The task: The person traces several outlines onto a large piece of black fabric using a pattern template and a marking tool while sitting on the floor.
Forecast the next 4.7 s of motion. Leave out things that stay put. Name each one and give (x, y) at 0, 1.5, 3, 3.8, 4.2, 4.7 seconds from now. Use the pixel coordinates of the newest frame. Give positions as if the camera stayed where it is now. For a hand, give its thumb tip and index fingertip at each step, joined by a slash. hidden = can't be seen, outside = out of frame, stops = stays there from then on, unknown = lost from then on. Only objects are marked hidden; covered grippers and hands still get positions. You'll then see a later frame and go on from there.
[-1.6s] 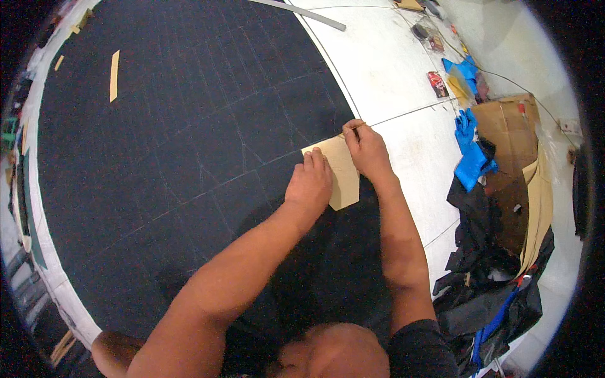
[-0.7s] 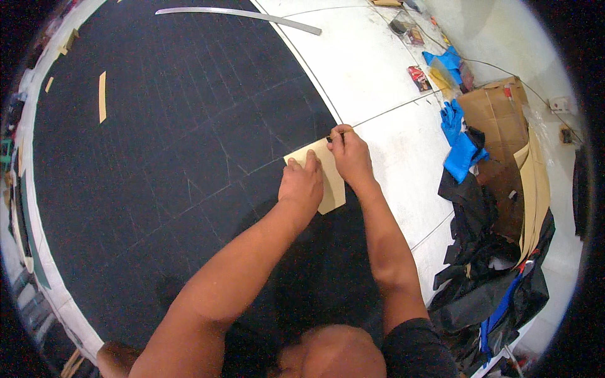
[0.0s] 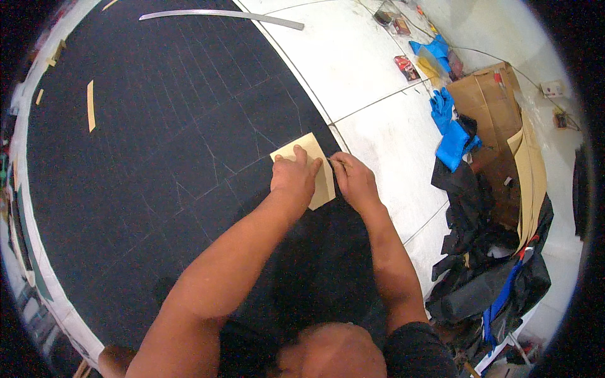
thin yellow marking tool: (334, 159) (341, 195) (315, 208) (325, 211) (330, 203) (340, 198)
left hand: (303, 178)/(317, 158) (307, 191)/(315, 156) (311, 185)/(317, 158) (303, 198)/(316, 156) stops
right hand: (335, 162)/(333, 158) (340, 194)/(340, 191) (314, 210)/(313, 204) (322, 213)/(322, 208) (328, 206)/(331, 201) (339, 199)/(341, 195)

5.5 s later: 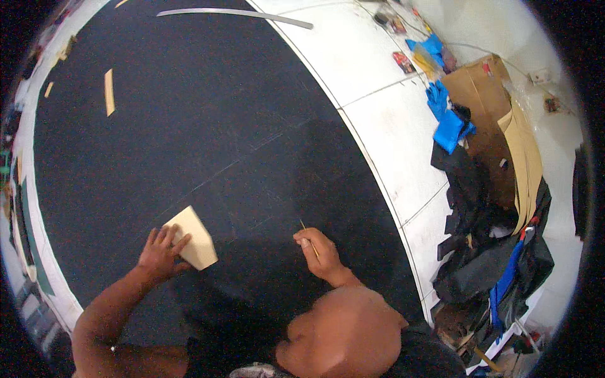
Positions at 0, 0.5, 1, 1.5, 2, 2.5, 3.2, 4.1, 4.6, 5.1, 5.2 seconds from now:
tan cardboard pattern template: (193, 237) (163, 278) (173, 274) (173, 278) (179, 269) (168, 283) (171, 291) (165, 313) stops
thin yellow marking tool: (309, 238) (229, 207) (156, 259) (169, 274) (167, 278) (165, 282) hidden (240, 354) hidden hidden hidden
long straight metal ruler: hidden hidden (237, 359) (237, 359) (237, 359) (237, 359) (237, 359) (237, 359) (264, 354) (298, 349) (303, 348)
left hand: (188, 267)/(187, 235) (149, 315)/(138, 309) (129, 316)/(120, 316) (106, 290)/(97, 286) (109, 292)/(100, 288) (107, 293)/(97, 289) (108, 243)/(98, 237) (106, 229)/(97, 227) (88, 240)/(87, 229) (91, 316)/(87, 305) (81, 313)/(78, 304)
right hand: (303, 241)/(299, 237) (233, 228)/(236, 218) (173, 270)/(161, 270) (174, 294)/(166, 282) (171, 288)/(177, 277) (163, 294)/(162, 283) (158, 288)/(163, 280) (220, 352)/(232, 347) (244, 355)/(256, 354) (273, 347)/(288, 350) (277, 344)/(291, 347)

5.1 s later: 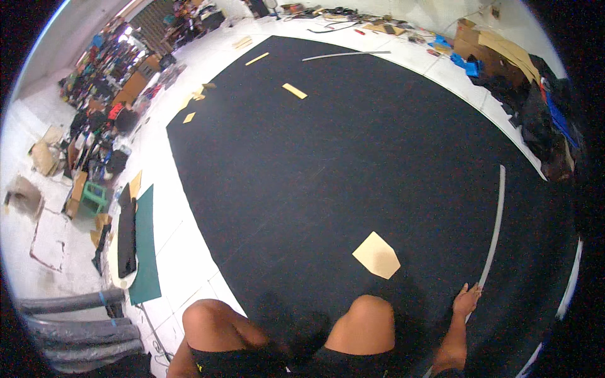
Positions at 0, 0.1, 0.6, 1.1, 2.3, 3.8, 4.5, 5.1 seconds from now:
tan cardboard pattern template: (377, 255) (377, 255) (377, 255) (377, 255) (377, 255) (397, 243) (304, 287) (281, 302)
thin yellow marking tool: hidden hidden hidden (433, 294) (360, 265) hidden hidden (299, 284)
long straight metal ruler: (489, 262) (491, 264) (493, 257) (333, 317) stops
left hand: (245, 325)/(238, 317) (227, 325)/(220, 318) (159, 317)/(154, 315) (231, 282)/(231, 279) (250, 294)/(243, 283) (179, 342)/(177, 336) (232, 290)/(232, 281) (272, 316)/(265, 303)
right hand: (467, 287)/(479, 285) (468, 286)/(479, 284) (471, 287)/(481, 282) (418, 295)/(431, 285) (347, 274)/(355, 262) (378, 237)/(392, 229) (298, 299)/(303, 288) (291, 304)/(291, 288)

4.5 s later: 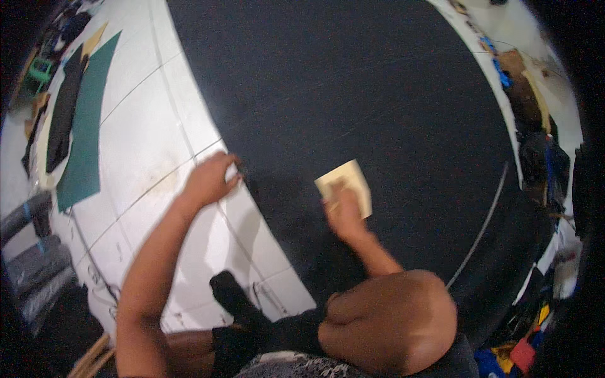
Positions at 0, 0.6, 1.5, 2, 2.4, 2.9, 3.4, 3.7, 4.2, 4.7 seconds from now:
tan cardboard pattern template: (346, 186) (311, 203) (287, 210) (277, 202) stops
thin yellow marking tool: hidden (334, 181) (309, 189) (299, 178) (303, 176) stops
left hand: (238, 178)/(235, 163) (287, 223)/(277, 203) (278, 220)/(265, 200) (268, 217)/(256, 196) stops
right hand: (327, 202)/(333, 187) (317, 207)/(319, 185) (309, 212)/(303, 200) (299, 199)/(292, 187) stops

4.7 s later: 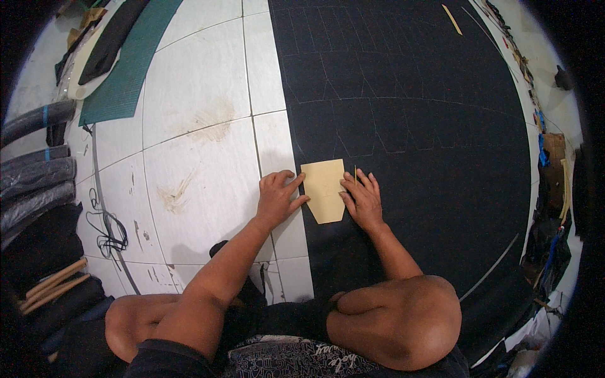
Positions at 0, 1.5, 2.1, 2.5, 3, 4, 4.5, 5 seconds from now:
thin yellow marking tool: (355, 175) (352, 175) (352, 175) (359, 174) (325, 163) (337, 163) (353, 159) (347, 167)
left hand: (307, 200)/(303, 176) (305, 200)/(302, 176) (322, 205)/(322, 183) (342, 220)/(338, 189) (341, 222)/(343, 186) (343, 224)/(338, 189) (336, 215)/(336, 188) (336, 210)/(336, 183)
right hand: (343, 194)/(343, 182) (341, 195)/(342, 182) (342, 195)/(342, 183) (349, 193)/(348, 177) (323, 163)/(319, 156) (329, 165)/(329, 161) (351, 159)/(350, 156) (347, 172)/(348, 166)

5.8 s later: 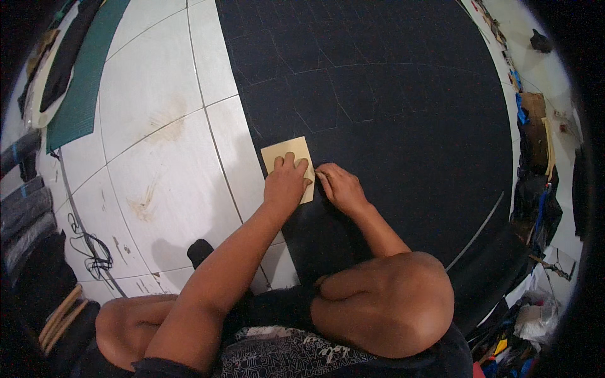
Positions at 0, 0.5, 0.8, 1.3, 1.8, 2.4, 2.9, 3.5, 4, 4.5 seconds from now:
thin yellow marking tool: (319, 171) (320, 176) (322, 189) (322, 193) (308, 207) (309, 205) (324, 200) (308, 173) (289, 201) (281, 190)
left hand: (307, 184)/(305, 162) (307, 185)/(305, 162) (306, 188)/(305, 161) (306, 192)/(305, 161) (304, 191)/(303, 161) (305, 192)/(305, 161) (305, 190)/(303, 162) (324, 197)/(315, 181) (331, 215)/(324, 187) (328, 213)/(326, 195)
right hand: (321, 177)/(321, 170) (321, 181)/(322, 174) (320, 191)/(320, 186) (319, 196)/(320, 192) (307, 211)/(305, 207) (309, 208)/(307, 202) (323, 201)/(322, 197) (304, 180)/(301, 175) (291, 205)/(290, 200) (286, 194)/(282, 189)

